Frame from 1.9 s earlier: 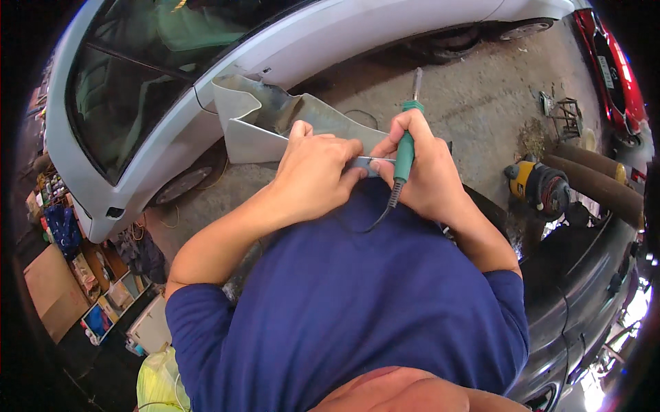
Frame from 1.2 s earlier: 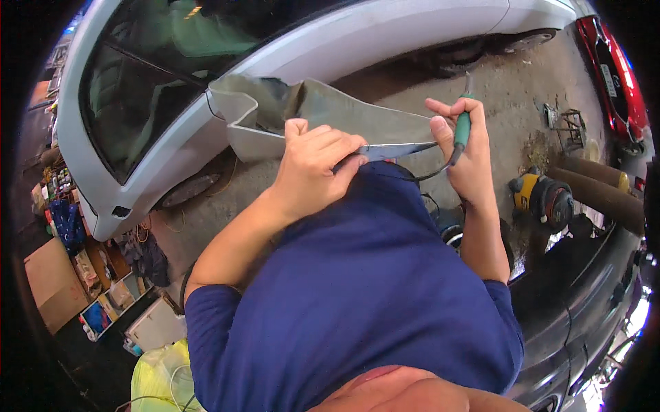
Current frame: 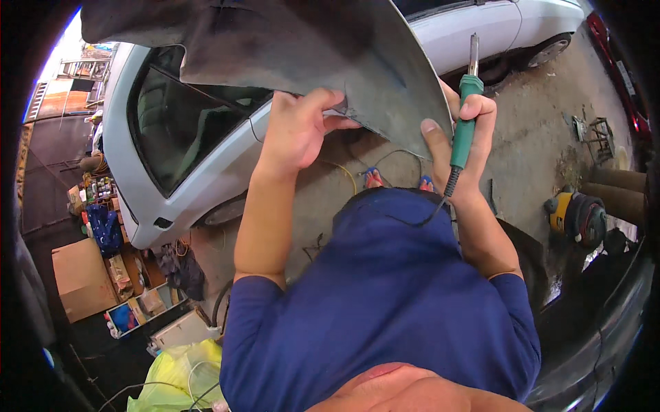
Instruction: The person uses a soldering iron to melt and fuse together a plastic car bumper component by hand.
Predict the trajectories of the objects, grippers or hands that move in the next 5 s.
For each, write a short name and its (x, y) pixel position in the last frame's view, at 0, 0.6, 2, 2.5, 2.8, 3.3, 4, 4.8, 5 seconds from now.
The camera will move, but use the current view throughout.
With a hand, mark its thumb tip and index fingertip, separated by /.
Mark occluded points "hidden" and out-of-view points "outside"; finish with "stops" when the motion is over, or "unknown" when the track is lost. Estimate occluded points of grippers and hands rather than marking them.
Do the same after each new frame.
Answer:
gray plastic bumper piece: (309, 49) (275, 68) (267, 96) (267, 98) (265, 96) (261, 95) (245, 41) outside outside
green-handled soldering iron: (468, 105) (524, 184) (424, 170) (421, 177) (413, 176) (404, 169) (422, 141) (458, 46) (458, 37)
left hand: (333, 92)/(343, 89) (329, 96)/(340, 82) (318, 132)/(325, 132) (312, 136)/(319, 137) (310, 132)/(318, 133) (305, 130)/(312, 130) (293, 91)/(300, 90) outside outside
right hand: (427, 125)/(462, 113) (535, 262)/(539, 182) (436, 177)/(453, 163) (435, 186)/(452, 168) (423, 187)/(443, 166) (412, 182)/(431, 161) (426, 170)/(444, 139) (474, 61)/(474, 48) (473, 49)/(474, 38)

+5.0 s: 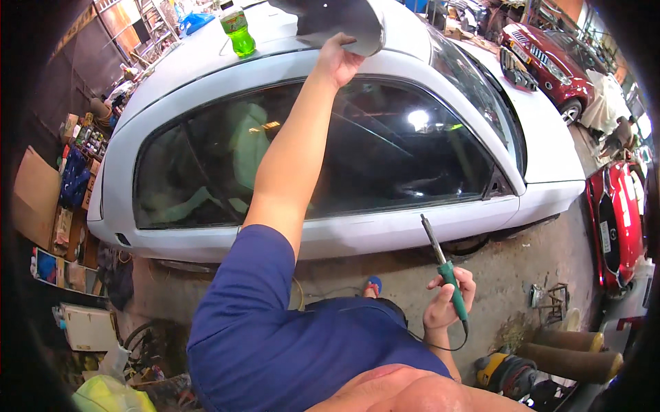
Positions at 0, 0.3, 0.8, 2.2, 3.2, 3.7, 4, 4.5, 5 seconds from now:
green-handled soldering iron: (445, 270) (447, 256) (446, 245) (320, 220) hidden hidden hidden hidden hidden
left hand: (350, 38)/(361, 35) (350, 27)/(357, 28) (362, 40)/(375, 33) (328, 242)/(335, 251) (281, 381)/(276, 379) (259, 346)/(246, 339) (345, 339)/(336, 339) (361, 331)/(352, 329) (408, 242)/(401, 238)
right hand: (450, 289)/(459, 271) (452, 272)/(458, 256) (450, 257)/(456, 244) (342, 252)/(327, 231) (423, 307)/(421, 306) (436, 345)/(436, 345) (461, 342)/(461, 343) (446, 321)/(446, 320) (445, 332)/(442, 333)

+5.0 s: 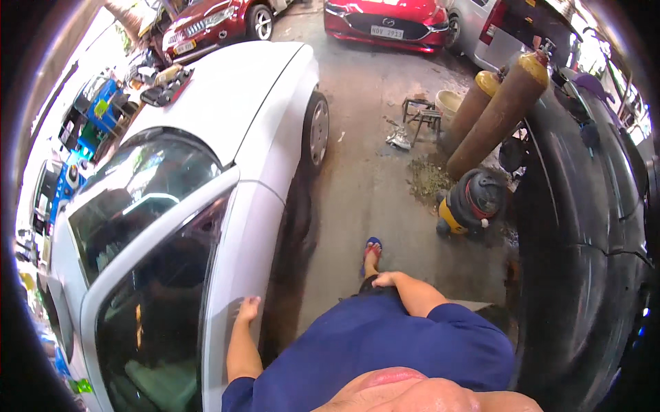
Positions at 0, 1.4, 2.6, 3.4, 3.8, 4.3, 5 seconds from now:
left hand: (261, 300)/(258, 302) (356, 126)/(350, 126) (352, 153)/(348, 151) (326, 135)/(320, 141) (344, 192)/(347, 204) (394, 165)/(403, 176) (389, 210)/(393, 219)
right hand: (372, 289)/(376, 286) (390, 251)/(386, 255) (346, 285)/(342, 284) (415, 150)/(415, 154) (377, 117)/(378, 118) (355, 109)/(357, 111) (355, 134)/(356, 135)

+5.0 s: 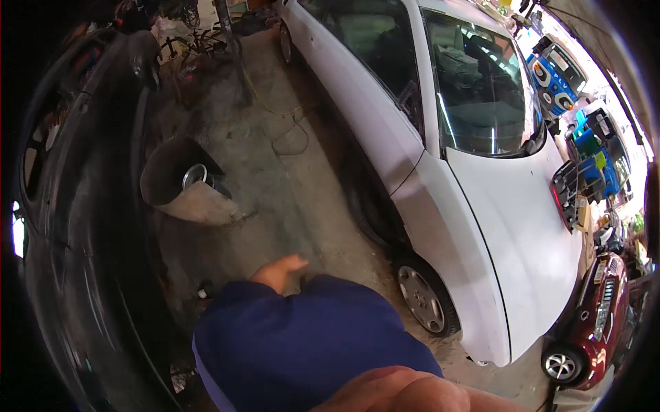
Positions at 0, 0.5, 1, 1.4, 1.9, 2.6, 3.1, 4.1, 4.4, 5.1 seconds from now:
left hand: (312, 264)/(306, 264) (300, 270)/(293, 271) (360, 255)/(352, 252) (412, 326)/(410, 318) (488, 314)/(504, 299) (495, 343)/(509, 334) (494, 332)/(510, 309) (482, 333)/(505, 309) unknown
right hand: (393, 326)/(391, 330) (370, 345)/(363, 348) (344, 371)/(332, 367) (348, 398)/(336, 386) (339, 380)/(334, 376) (393, 411)/(389, 409) (379, 411)/(374, 410) outside outside outside

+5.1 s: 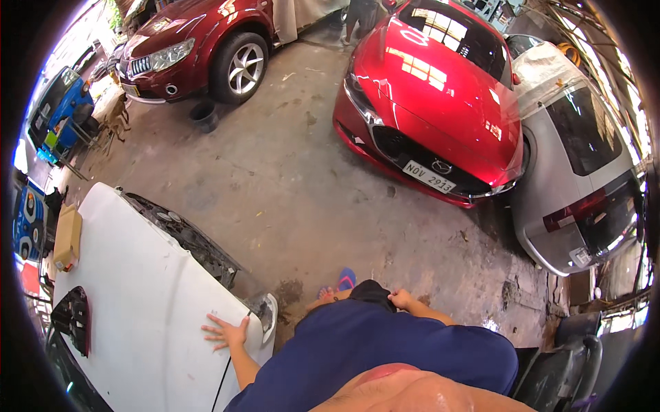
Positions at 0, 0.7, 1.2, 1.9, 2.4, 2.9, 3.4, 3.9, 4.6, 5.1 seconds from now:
right hand: (387, 297)/(390, 299) (391, 297)/(393, 298) (391, 295)/(393, 298) (388, 293)/(389, 295) (388, 293)/(389, 295) (387, 292)/(389, 293) (386, 289)/(388, 291) (390, 284)/(392, 284) (381, 270)/(382, 271) (415, 309)/(418, 309)

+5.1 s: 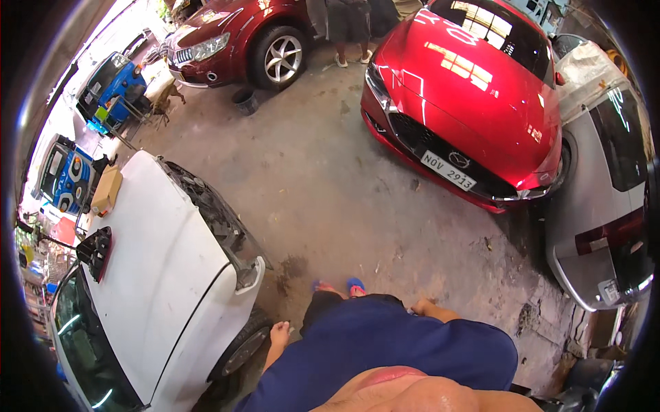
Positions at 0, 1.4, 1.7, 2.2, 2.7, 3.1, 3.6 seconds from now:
left hand: (290, 323)/(288, 325) (213, 286)/(194, 295) (217, 287)/(195, 295) (218, 286)/(195, 294) (251, 290)/(238, 293) (322, 346)/(328, 345) (359, 381)/(367, 377)
right hand: (409, 309)/(413, 310) (365, 251)/(371, 252) (361, 253)/(366, 252) (360, 249)/(365, 249) (374, 243)/(378, 242) (342, 233)/(344, 232) (277, 337)/(277, 331)

